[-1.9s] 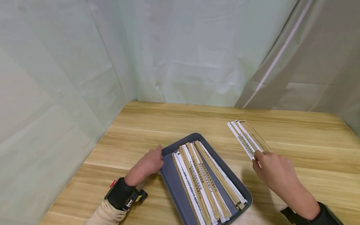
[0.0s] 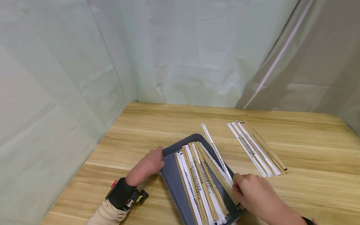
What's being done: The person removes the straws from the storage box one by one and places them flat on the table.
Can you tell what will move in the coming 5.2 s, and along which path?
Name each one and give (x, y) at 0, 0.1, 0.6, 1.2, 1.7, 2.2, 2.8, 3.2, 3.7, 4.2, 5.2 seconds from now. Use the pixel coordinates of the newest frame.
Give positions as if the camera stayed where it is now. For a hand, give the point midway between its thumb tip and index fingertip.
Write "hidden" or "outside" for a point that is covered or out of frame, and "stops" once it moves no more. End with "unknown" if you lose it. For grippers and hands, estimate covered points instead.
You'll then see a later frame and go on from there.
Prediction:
white paper-wrapped straw: (219, 157) (221, 154) (230, 148) (235, 146) (239, 150) (246, 150) (243, 150) stops
brown paper-wrapped straw: hidden hidden hidden hidden hidden hidden hidden hidden (216, 173) (216, 171) (234, 155)
right hand: (232, 189) (234, 185) (243, 177) (247, 174) (250, 174) (253, 171) (252, 167) (232, 179) (224, 195) (224, 187) (236, 173)

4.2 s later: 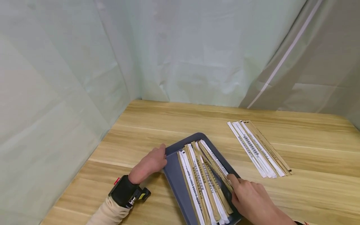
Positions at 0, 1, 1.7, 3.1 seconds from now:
brown paper-wrapped straw: (219, 171) (237, 155) (250, 149) (253, 149)
right hand: (226, 187) (239, 173) (254, 164) (256, 163)

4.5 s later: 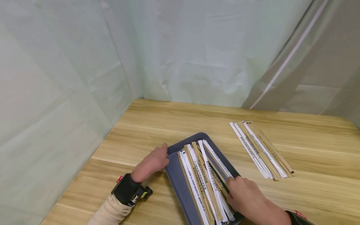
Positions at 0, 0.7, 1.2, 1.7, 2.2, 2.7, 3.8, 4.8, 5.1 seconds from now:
brown paper-wrapped straw: (221, 176) (232, 158) (240, 156) (246, 152) (250, 151) stops
right hand: (229, 194) (239, 179) (246, 176) (254, 175) (259, 173) (259, 170) (259, 167) (238, 178) (235, 182)

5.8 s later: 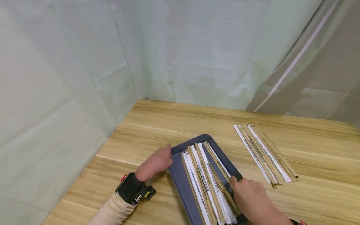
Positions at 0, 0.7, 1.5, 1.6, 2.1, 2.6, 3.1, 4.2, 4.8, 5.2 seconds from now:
brown paper-wrapped straw: (223, 172) (218, 160) (239, 151) (239, 151) (242, 151) (245, 152) (248, 153) (251, 155) stops
right hand: (231, 189) (230, 185) (242, 172) (243, 172) (247, 172) (249, 174) (253, 174) (257, 168) (225, 190) (225, 190)

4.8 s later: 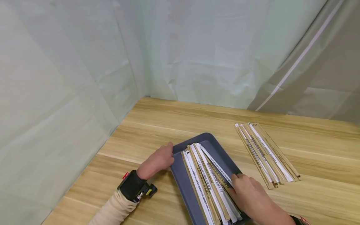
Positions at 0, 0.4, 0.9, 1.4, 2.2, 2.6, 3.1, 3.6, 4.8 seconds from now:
white paper-wrapped straw: (223, 174) (221, 171) (222, 164) (224, 162) (235, 157) (237, 156) (238, 155) (242, 155) (251, 153)
right hand: (226, 189) (226, 190) (225, 188) (225, 181) (236, 173) (238, 174) (239, 172) (243, 170) (251, 167)

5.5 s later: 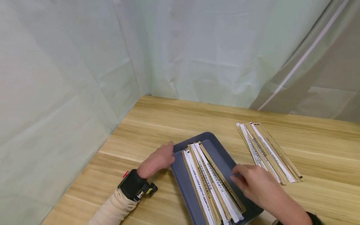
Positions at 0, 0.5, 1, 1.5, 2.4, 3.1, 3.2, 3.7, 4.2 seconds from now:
white paper-wrapped straw: (219, 180) (213, 174) (230, 148) (236, 146) (240, 147) (243, 148) (243, 149) (251, 151) (251, 152)
right hand: (227, 179) (219, 192) (234, 170) (238, 167) (241, 167) (245, 169) (245, 169) (251, 168) (253, 168)

